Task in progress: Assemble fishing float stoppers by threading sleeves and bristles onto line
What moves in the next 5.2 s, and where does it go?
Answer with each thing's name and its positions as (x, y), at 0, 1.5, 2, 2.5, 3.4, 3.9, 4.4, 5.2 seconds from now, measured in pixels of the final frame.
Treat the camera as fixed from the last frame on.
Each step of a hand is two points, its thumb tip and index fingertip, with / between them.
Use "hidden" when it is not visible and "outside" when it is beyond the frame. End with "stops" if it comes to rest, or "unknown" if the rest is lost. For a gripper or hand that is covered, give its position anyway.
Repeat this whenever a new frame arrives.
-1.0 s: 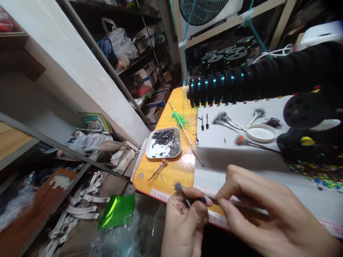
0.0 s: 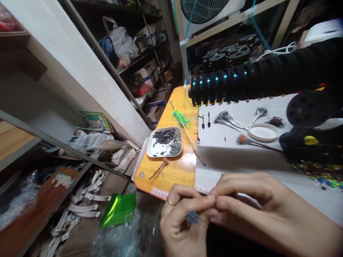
gray-tipped bristle bundle: (192, 218) hidden hidden (179, 196) (182, 200) (184, 202) (181, 205) hidden

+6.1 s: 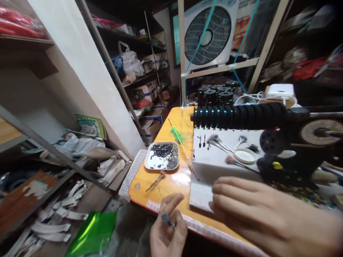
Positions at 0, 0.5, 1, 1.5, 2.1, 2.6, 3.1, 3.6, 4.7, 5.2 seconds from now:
gray-tipped bristle bundle: (167, 219) (191, 232) (149, 179) (178, 210) (176, 219) (168, 232) (177, 246) (161, 233) (207, 206) (201, 205)
orange-tipped bristle bundle: (158, 179) (158, 179) (159, 174) (205, 199) (191, 198) (185, 205) (194, 212) (173, 207) (169, 179) (169, 179)
left hand: (182, 214)/(181, 198) (215, 230)/(206, 232) (161, 178)/(158, 172) (210, 196)/(206, 209) (202, 196)/(203, 212) (192, 199)/(194, 215) (198, 206)/(202, 215) (170, 203)/(178, 218) (213, 203)/(206, 198) unknown
right hand: (228, 210)/(216, 213) (225, 227)/(213, 233) (221, 217)/(208, 214) (222, 199)/(213, 201) (223, 201)/(219, 203) (224, 203)/(216, 205) (224, 212)/(214, 207) (228, 209)/(218, 208) (219, 200)/(215, 205) (217, 209)/(214, 208)

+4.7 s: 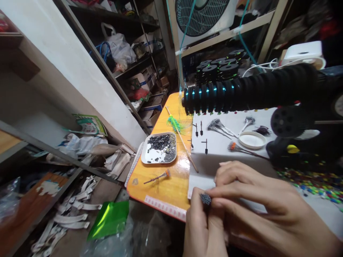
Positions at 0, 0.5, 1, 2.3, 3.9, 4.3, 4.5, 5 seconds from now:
gray-tipped bristle bundle: (206, 200) (198, 202) (188, 204) (170, 210) (174, 185) (179, 198) (178, 198) (182, 204)
right hand: (215, 200)/(212, 205) (214, 208)/(210, 208) (220, 201)/(212, 204) (223, 205)/(216, 212) unknown

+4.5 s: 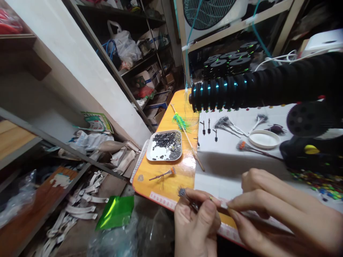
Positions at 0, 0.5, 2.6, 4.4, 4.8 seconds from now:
gray-tipped bristle bundle: (184, 196) (188, 202) (195, 197) hidden (141, 186)
left hand: (215, 201)/(204, 202) (234, 209)/(211, 196) (205, 197)/(212, 207) unknown
right hand: (232, 205)/(233, 217) (227, 214)/(222, 214) (226, 199)/(222, 209) (222, 210)/(216, 212) (238, 211)/(221, 200)

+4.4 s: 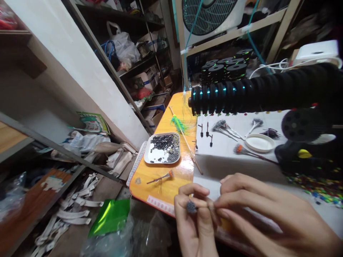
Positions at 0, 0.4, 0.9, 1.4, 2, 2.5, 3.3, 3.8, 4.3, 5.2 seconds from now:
gray-tipped bristle bundle: hidden (139, 191) (165, 181) (204, 211) (181, 213) (184, 213) (198, 216) (189, 221) (179, 228) (143, 218)
orange-tipped bristle bundle: (163, 177) (167, 176) (176, 178) (212, 198) (190, 198) (193, 198) (205, 199) (196, 204) (185, 211) (154, 206)
right hand: (221, 215)/(216, 217) (237, 215)/(220, 205) (228, 198)/(220, 203) (224, 197)/(222, 204) (230, 210)/(223, 204) (233, 206)/(224, 199) (224, 221)/(216, 213) (228, 210)/(229, 218) (231, 208)/(237, 215) (243, 194)/(244, 208)

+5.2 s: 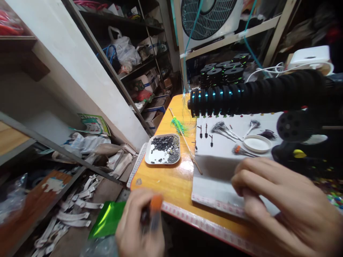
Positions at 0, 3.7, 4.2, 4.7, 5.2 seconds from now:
gray-tipped bristle bundle: (145, 216) (160, 230) (179, 194) (190, 173) (207, 155)
orange-tipped bristle bundle: (156, 206) (154, 173) stops
left hand: (158, 191)/(161, 191) (170, 220)/(176, 224) unknown
right hand: (241, 192)/(242, 206) (237, 208)/(222, 200) (234, 198)/(221, 195) unknown

